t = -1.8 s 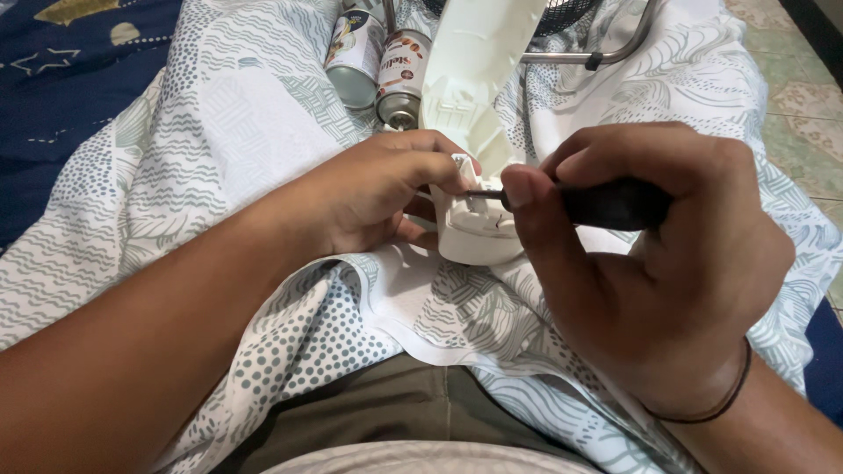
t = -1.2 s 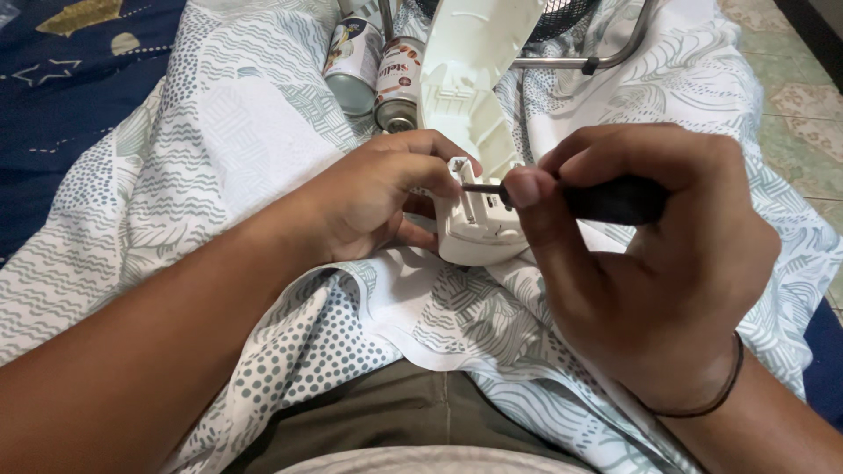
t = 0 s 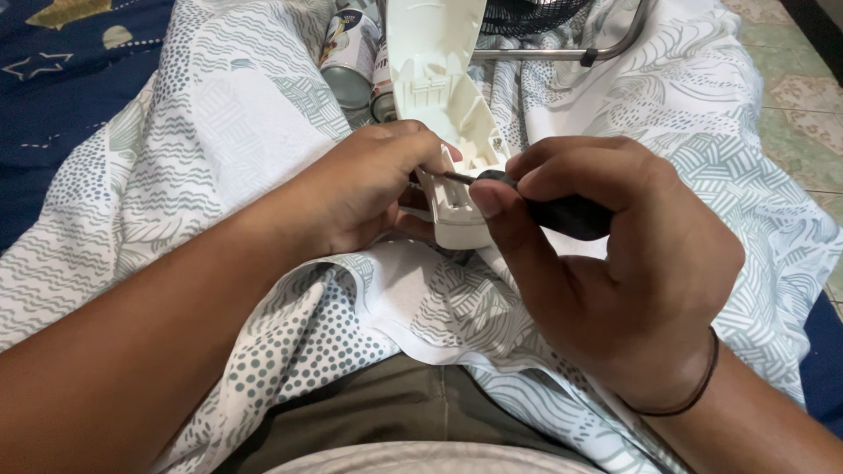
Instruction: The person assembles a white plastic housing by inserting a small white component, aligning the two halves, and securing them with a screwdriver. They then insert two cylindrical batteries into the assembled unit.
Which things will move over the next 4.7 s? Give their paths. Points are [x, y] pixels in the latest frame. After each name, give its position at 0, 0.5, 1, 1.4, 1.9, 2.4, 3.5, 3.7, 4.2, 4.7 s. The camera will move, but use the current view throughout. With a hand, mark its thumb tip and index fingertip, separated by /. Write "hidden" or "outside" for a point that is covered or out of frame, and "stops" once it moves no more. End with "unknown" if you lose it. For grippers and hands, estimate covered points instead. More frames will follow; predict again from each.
white plastic dispenser housing with hinged cover: [450, 118] [450, 117] [457, 119] [457, 116] [458, 114] [456, 119] [467, 116] [464, 110] [448, 100] [438, 88]
black-handled screwdriver: [529, 201] [526, 207] [529, 200] [541, 186] [548, 186] [546, 187] [608, 162] [630, 138] [581, 186] [498, 151]
left hand: [439, 159]/[454, 163] [430, 156]/[450, 164] [432, 155]/[458, 162] [428, 161]/[458, 156] [428, 161]/[455, 156] [437, 141]/[460, 153] [433, 162]/[465, 152] [442, 155]/[466, 141] [433, 145]/[451, 136] [448, 165]/[460, 130]
right hand: [480, 186]/[540, 172] [473, 200]/[536, 184] [477, 190]/[545, 173] [494, 171]/[566, 151] [500, 164]/[575, 150] [497, 172]/[574, 159] [573, 144]/[641, 136] [622, 123]/[675, 109] [538, 109]/[539, 84] [458, 161]/[447, 129]

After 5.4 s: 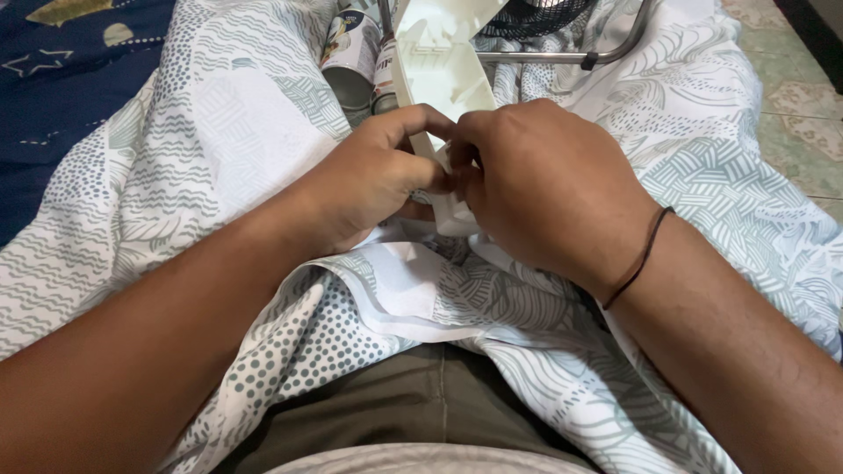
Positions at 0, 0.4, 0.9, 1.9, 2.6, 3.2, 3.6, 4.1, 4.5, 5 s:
white plastic dispenser housing with hinged cover: [445, 92] [440, 92] [438, 87] [483, 125] [474, 108] [494, 118] [500, 116] [490, 110] [487, 114] [492, 118]
black-handled screwdriver: hidden hidden hidden [599, 205] [585, 208] [585, 213] [579, 218] [571, 281] [574, 303] hidden
left hand: [443, 173]/[467, 145] [441, 171]/[459, 153] [447, 173]/[467, 143] [460, 177]/[489, 143] [439, 145]/[425, 121] [435, 149]/[445, 128] [443, 160]/[454, 132] [449, 162]/[445, 134] [445, 165]/[449, 145] [433, 179]/[446, 163]
right hand: [470, 180]/[467, 162] [466, 190]/[458, 179] [479, 184]/[482, 178] [529, 127]/[523, 112] [513, 140]/[520, 125] [521, 142]/[524, 125] [490, 145]/[507, 133] [469, 150]/[487, 130] [465, 157]/[485, 135] [458, 188]/[470, 166]

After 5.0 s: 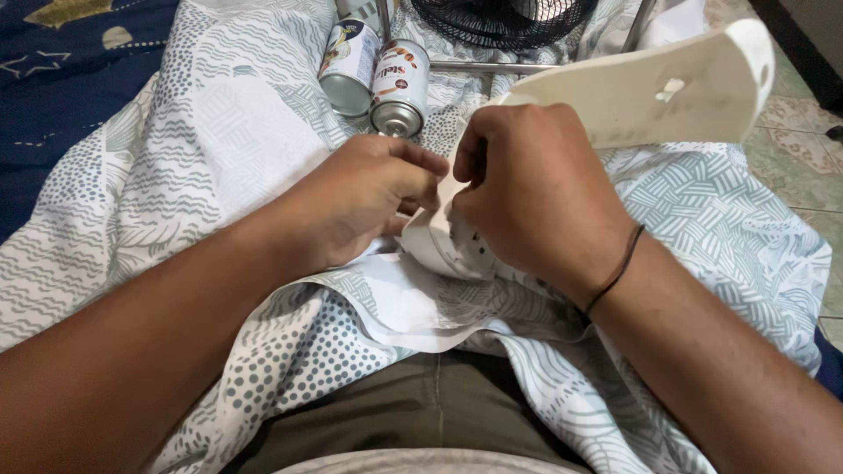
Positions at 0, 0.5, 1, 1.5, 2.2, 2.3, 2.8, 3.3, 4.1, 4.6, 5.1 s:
white plastic dispenser housing with hinged cover: [494, 132] [501, 119] [493, 127] [490, 105] [489, 114] [490, 118] [502, 143] [500, 144] [497, 141] [497, 143] [500, 149]
black-handled screwdriver: hidden hidden hidden hidden [615, 179] [656, 122] [534, 54] [518, 72] [523, 85] [521, 86] [528, 95]
left hand: [434, 190]/[447, 174] [440, 210]/[468, 173] [459, 196]/[467, 188] [457, 170]/[456, 156] [443, 144]/[449, 125] [446, 149]/[452, 131] [456, 170]/[463, 150] [456, 169]/[464, 147] [451, 166]/[462, 142] [453, 167]/[464, 142] [453, 186]/[458, 160]
right hand: [460, 200]/[472, 178] [458, 215]/[470, 183] [464, 209]/[468, 191] [457, 186]/[469, 165] [596, 108]/[583, 70] [618, 90]/[602, 50] [562, 75]/[550, 28] [542, 70]/[535, 28] [548, 69]/[558, 33] [549, 57]/[567, 29] [575, 84]/[577, 25]

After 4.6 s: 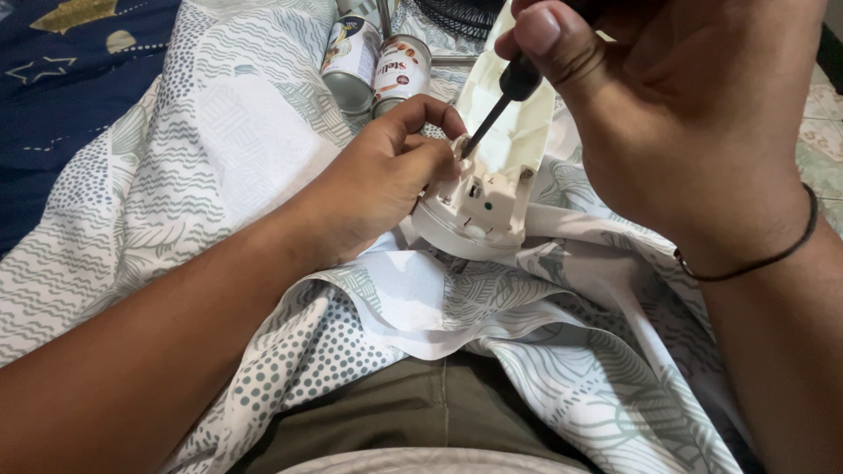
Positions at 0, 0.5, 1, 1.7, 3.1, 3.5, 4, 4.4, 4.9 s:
black-handled screwdriver: [524, 72] [531, 81] [540, 78] [538, 69] [534, 77] [542, 73] [552, 89] [554, 95] [553, 96]
left hand: [455, 159]/[466, 134] [456, 179]/[460, 152] [457, 187]/[461, 153] stops
right hand: [553, 42]/[571, 12] [580, 69]/[582, 7] [581, 68]/outside [538, 52]/outside [524, 51]/outside [564, 61]/outside [538, 63]/outside [549, 56]/[600, 3] [542, 50]/outside

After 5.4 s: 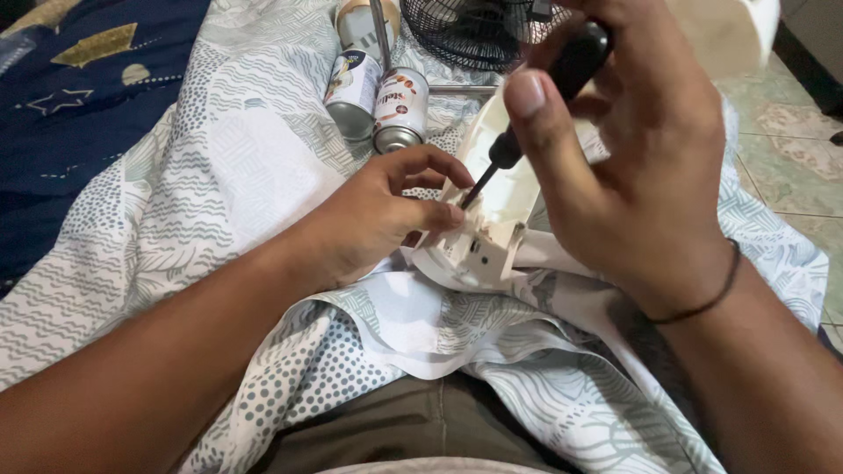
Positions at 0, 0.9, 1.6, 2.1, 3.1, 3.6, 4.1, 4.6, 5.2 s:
white plastic dispenser housing with hinged cover: [501, 178] [495, 164] [483, 151] [492, 157] [490, 160] [491, 155] [488, 158] [496, 181] [345, 68]
black-handled screwdriver: [527, 121] [524, 100] [536, 116] [542, 111] [541, 122] [553, 111] [536, 112] [532, 117] [570, 111]
left hand: [459, 218]/[466, 189] [449, 197]/[471, 160] [454, 195]/[474, 170] [456, 203]/[477, 175] [457, 207]/[478, 180] [455, 197]/[477, 170] [453, 198]/[475, 176] [444, 190]/[470, 173] [258, 26]/[300, 8]
right hand: [511, 88]/[543, 5] [514, 109]/[550, 4] [529, 83]/[565, 14] [532, 65]/outside [552, 73]/[586, 16] [573, 78]/[606, 29] [545, 86]/[585, 39] [533, 83]/[569, 43] [570, 69]/[584, 75]

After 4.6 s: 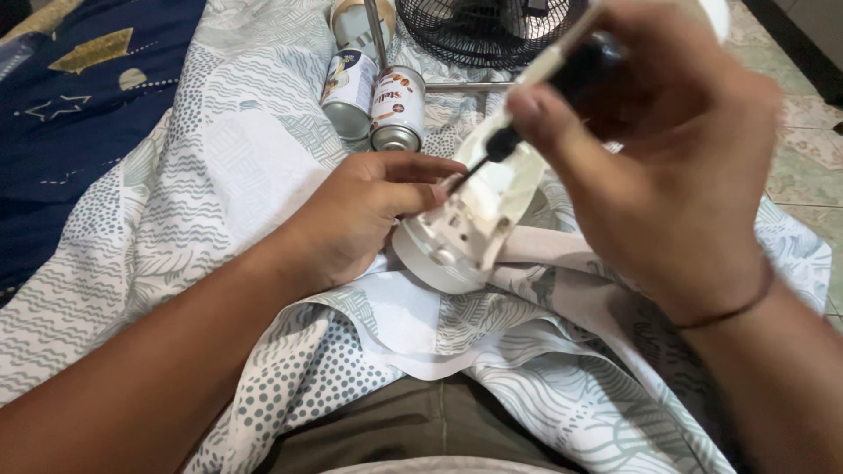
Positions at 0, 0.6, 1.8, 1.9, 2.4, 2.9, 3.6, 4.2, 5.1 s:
white plastic dispenser housing with hinged cover: [494, 182] [341, 73] [366, 107] [326, 79] [336, 90] [341, 109] [345, 115] [365, 146] [372, 166]
black-handled screwdriver: [527, 118] [567, 110] [495, 176] stops
blue cylindrical battery: hidden [433, 275] [433, 275] [433, 275] hidden hidden [428, 198] [472, 36] [444, 64]
blue cylindrical battery: hidden [402, 267] [402, 267] [402, 267] hidden hidden hidden [512, 119] [507, 125]
left hand: [442, 193]/[468, 174] [254, 34]/[296, 15] outside outside outside outside outside [263, 4]/[350, 17] [316, 26]/[391, 48]
right hand: [526, 85]/[562, 44] [566, 68]/[581, 74] [450, 226]/[438, 134] [452, 240]/[439, 188] [419, 304]/[403, 272] [399, 308]/[376, 280] [420, 184]/[405, 177] [501, 22]/[493, 60] [469, 57]/[464, 76]

